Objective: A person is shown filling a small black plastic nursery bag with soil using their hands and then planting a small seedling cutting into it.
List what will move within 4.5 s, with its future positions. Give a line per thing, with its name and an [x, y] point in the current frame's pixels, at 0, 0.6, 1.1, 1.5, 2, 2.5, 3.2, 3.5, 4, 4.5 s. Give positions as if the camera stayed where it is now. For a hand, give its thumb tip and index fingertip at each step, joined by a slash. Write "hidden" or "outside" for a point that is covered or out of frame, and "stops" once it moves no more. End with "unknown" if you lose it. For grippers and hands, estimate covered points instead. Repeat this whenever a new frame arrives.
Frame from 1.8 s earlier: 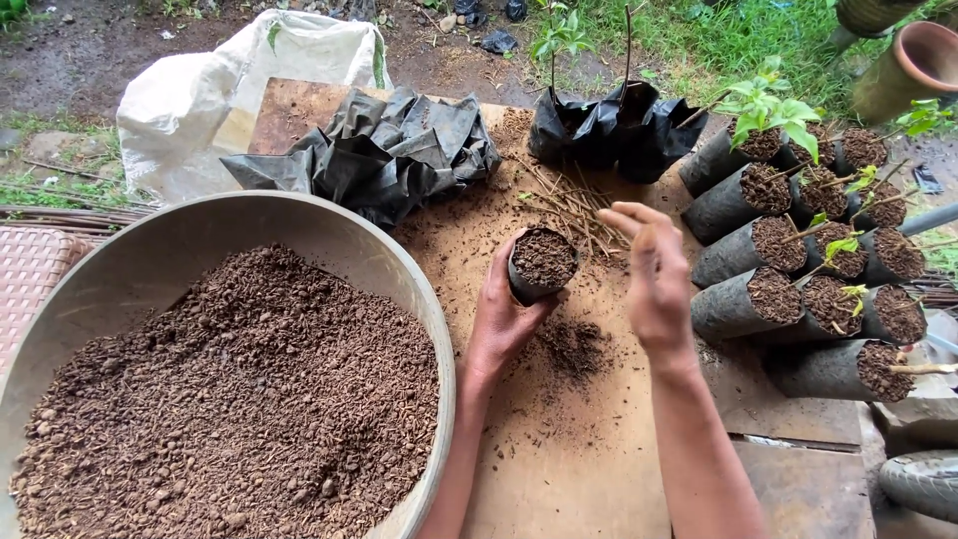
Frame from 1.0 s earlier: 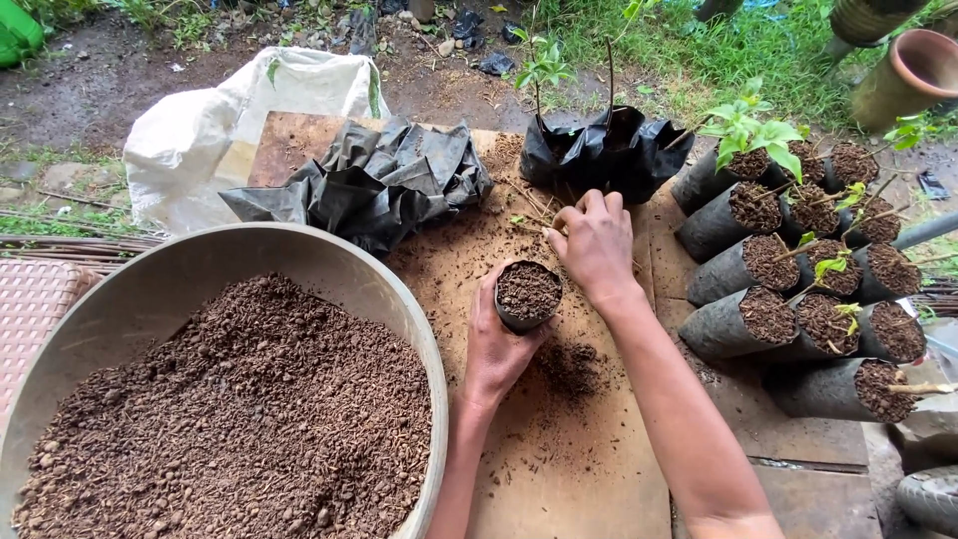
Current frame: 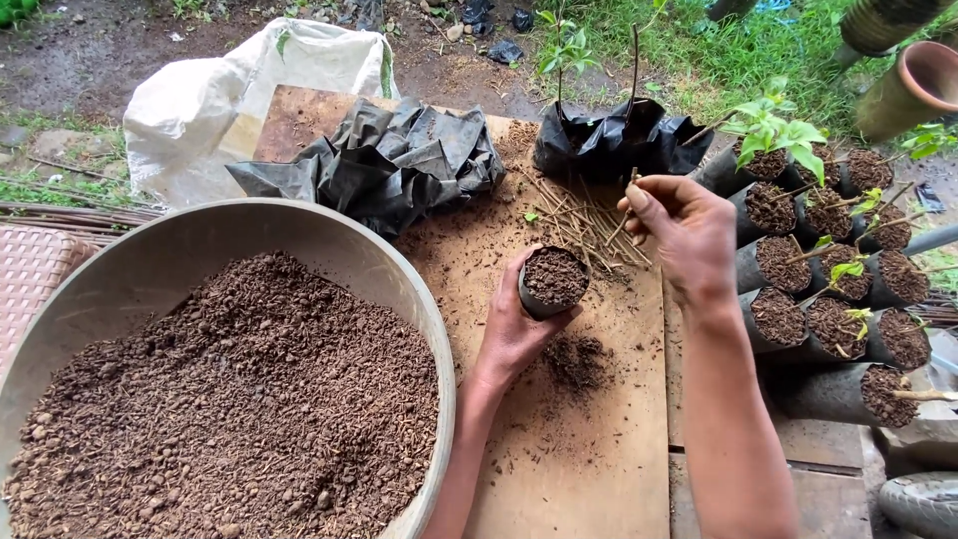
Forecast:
small stem cutting: [624, 214] [562, 264] [552, 268] stops
left hand: [583, 311]/[535, 240] [582, 310]/[535, 241] [581, 310]/[533, 240] [574, 308]/[530, 241] [583, 306]/[523, 244] [577, 305]/[541, 252] [543, 328]/[500, 246] [507, 361]/[483, 310] [463, 409]/[468, 399] [474, 386]/[473, 360]
right hand: [631, 190]/[637, 185] [565, 250]/[567, 245] [557, 259]/[558, 256] [547, 266]/[551, 261] [617, 294]/[580, 245] [609, 291]/[552, 245] [621, 314]/[624, 292] [585, 383]/[583, 366] [386, 394]/[378, 383] [365, 403]/[374, 409]

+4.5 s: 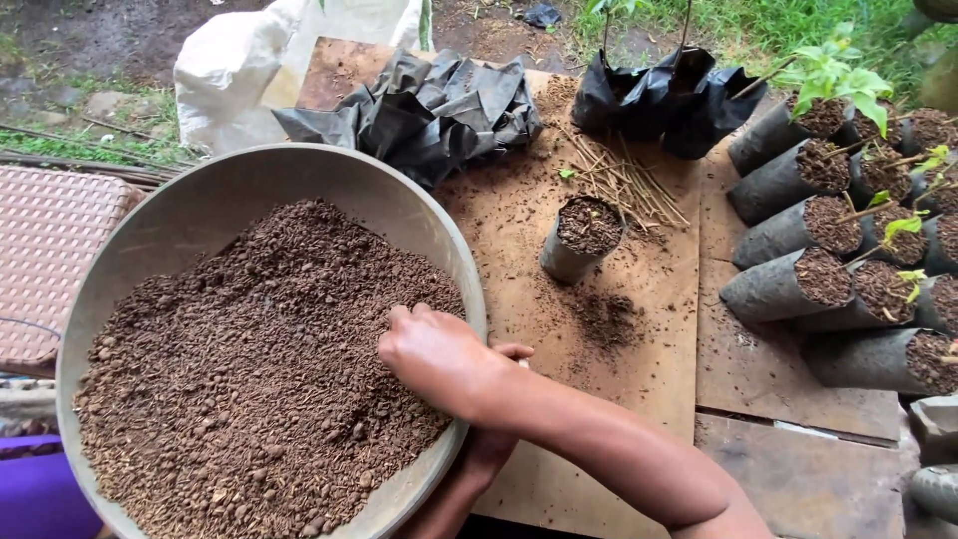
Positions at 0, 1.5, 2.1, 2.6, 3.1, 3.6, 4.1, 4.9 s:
left hand: [505, 339]/[504, 314] [537, 254]/[564, 198] [532, 253]/[569, 193] [540, 253]/[569, 202] [552, 252]/[578, 205] [563, 246]/[576, 205] [556, 248]/[579, 215] [529, 228]/[563, 208]
right hand: [398, 351]/[407, 358] [603, 197]/[589, 183] [599, 188]/[585, 180] [596, 185]/[583, 176] [606, 187]/[593, 179] [613, 195]/[596, 180] [610, 235]/[614, 194] [428, 326]/[419, 323]

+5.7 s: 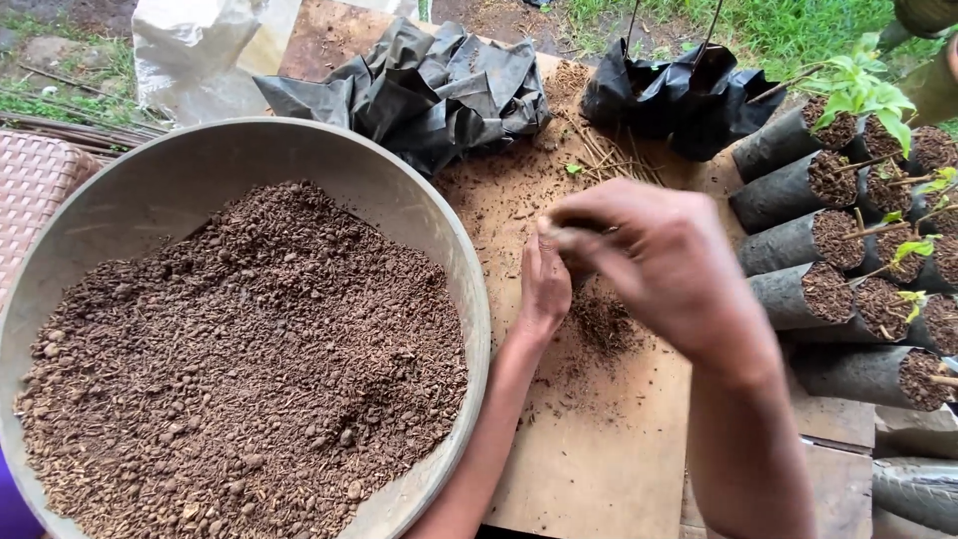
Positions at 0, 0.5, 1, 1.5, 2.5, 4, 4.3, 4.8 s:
soil-filled black nursery bag: [581, 264] [596, 239] stops
left hand: [550, 229]/[553, 208] [563, 227]/[585, 201] [572, 236]/[588, 197] [564, 226]/[585, 185] [536, 338]/[550, 293] [547, 246]/[592, 206] [545, 241]/[583, 199] [562, 255]/[581, 196]
right hand: [559, 240]/[547, 207] [621, 216]/[619, 194] [646, 219]/[653, 206] [642, 285]/[643, 272] [601, 330]/[605, 303] [632, 322]/[618, 310] [667, 228]/[655, 200] [660, 189]/[646, 173]

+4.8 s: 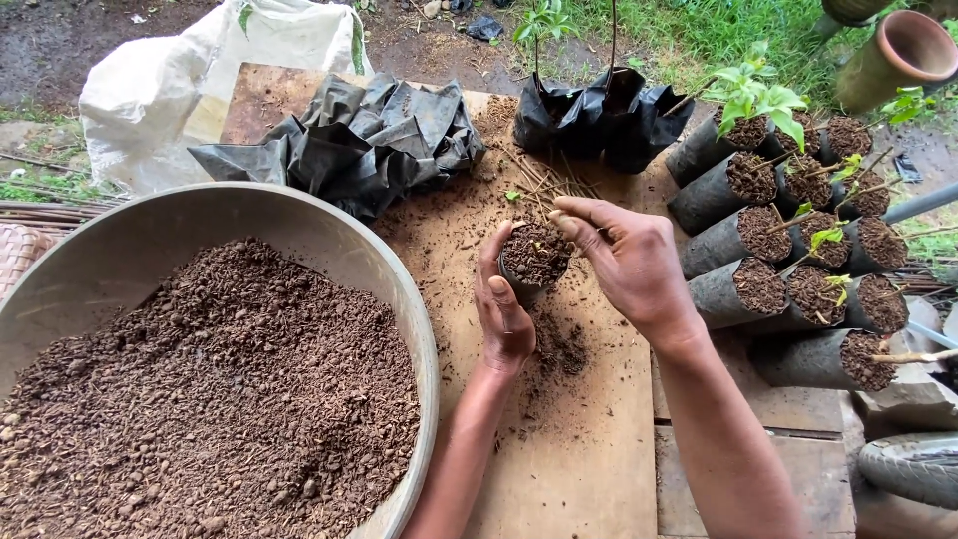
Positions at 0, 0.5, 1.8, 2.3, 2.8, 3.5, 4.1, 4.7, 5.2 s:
left hand: [487, 283]/[506, 223] [492, 281]/[511, 221] [512, 283]/[520, 226] [498, 288]/[510, 221] [515, 258]/[524, 218] [501, 249]/[519, 214] [510, 237]/[533, 217] [498, 227]/[528, 216] [520, 249]/[526, 224]
right hand: [565, 212]/[552, 198] [531, 221]/[517, 206] [533, 215]/[526, 192] [534, 215]/[522, 199] [560, 222]/[542, 204] [587, 244]/[572, 203] [568, 229]/[563, 191] [526, 220]/[523, 189] [583, 239]/[571, 209]

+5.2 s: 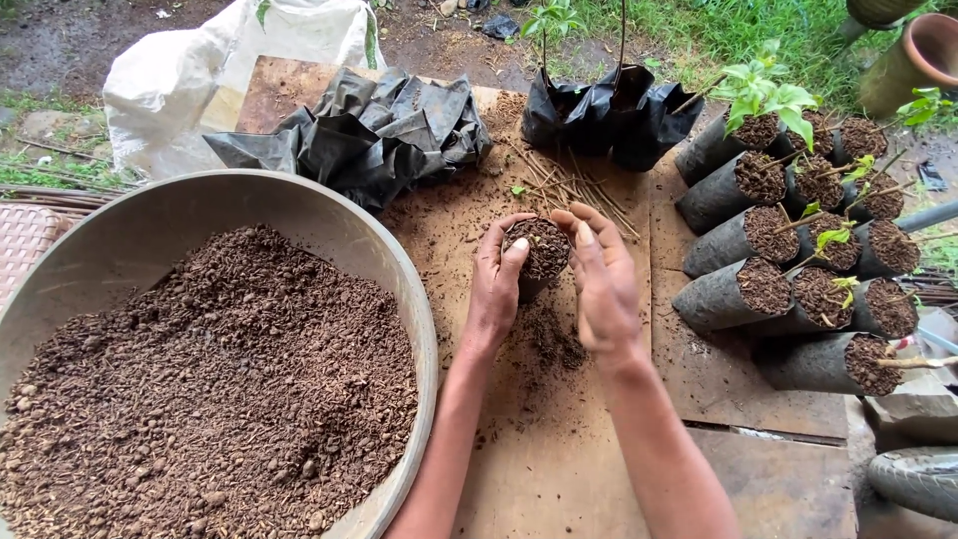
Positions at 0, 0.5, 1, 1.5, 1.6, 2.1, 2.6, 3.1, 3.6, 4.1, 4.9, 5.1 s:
left hand: [521, 240]/[529, 216] [520, 249]/[534, 213] [469, 246]/[525, 216] [474, 239]/[530, 211] [486, 233]/[523, 211] [484, 252]/[519, 211] [486, 243]/[512, 205] [512, 243]/[528, 213] [526, 232]/[534, 212] [528, 233]/[526, 211] [471, 238]/[503, 208] [473, 233]/[506, 207]
right hand: [583, 230]/[572, 201] [541, 251]/[567, 213] [533, 273]/[528, 263] [540, 302]/[582, 240] [523, 309]/[576, 238] [502, 297]/[551, 211] [497, 305]/[542, 220] [538, 255]/[572, 208] [551, 241]/[575, 199] [552, 228]/[564, 187] [514, 211]/[511, 185] [501, 233]/[499, 190]

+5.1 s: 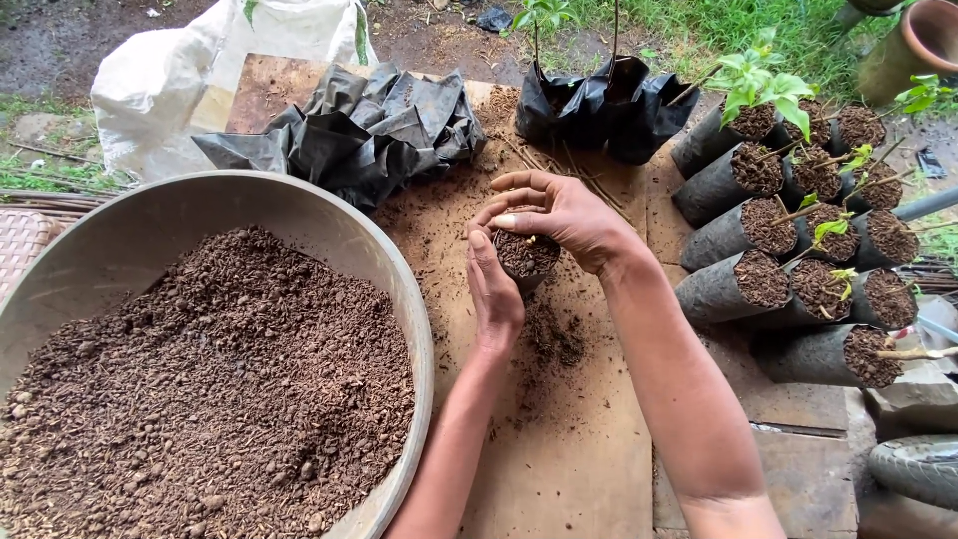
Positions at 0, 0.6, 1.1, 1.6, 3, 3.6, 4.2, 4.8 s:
soil-filled black nursery bag: [525, 256] [532, 257] [524, 256] [560, 269] [778, 349] [782, 357] stops
small stem cutting: [531, 240] [537, 241] [533, 241] [578, 256] [809, 345] [824, 352] stops
left hand: [468, 232]/[502, 205] [516, 231]/[530, 214] [476, 237]/[523, 213] [514, 270]/[567, 220] [775, 420]/[737, 327] [599, 330]/[602, 322] [497, 301]/[508, 290] [461, 270]/[472, 257]
right hand: [497, 232]/[494, 188] [516, 220]/[511, 187] [558, 302]/[562, 238] [543, 303]/[586, 244] [732, 375]/[800, 375] [688, 420]/[688, 415] [397, 162]/[407, 151] [430, 179]/[437, 166]

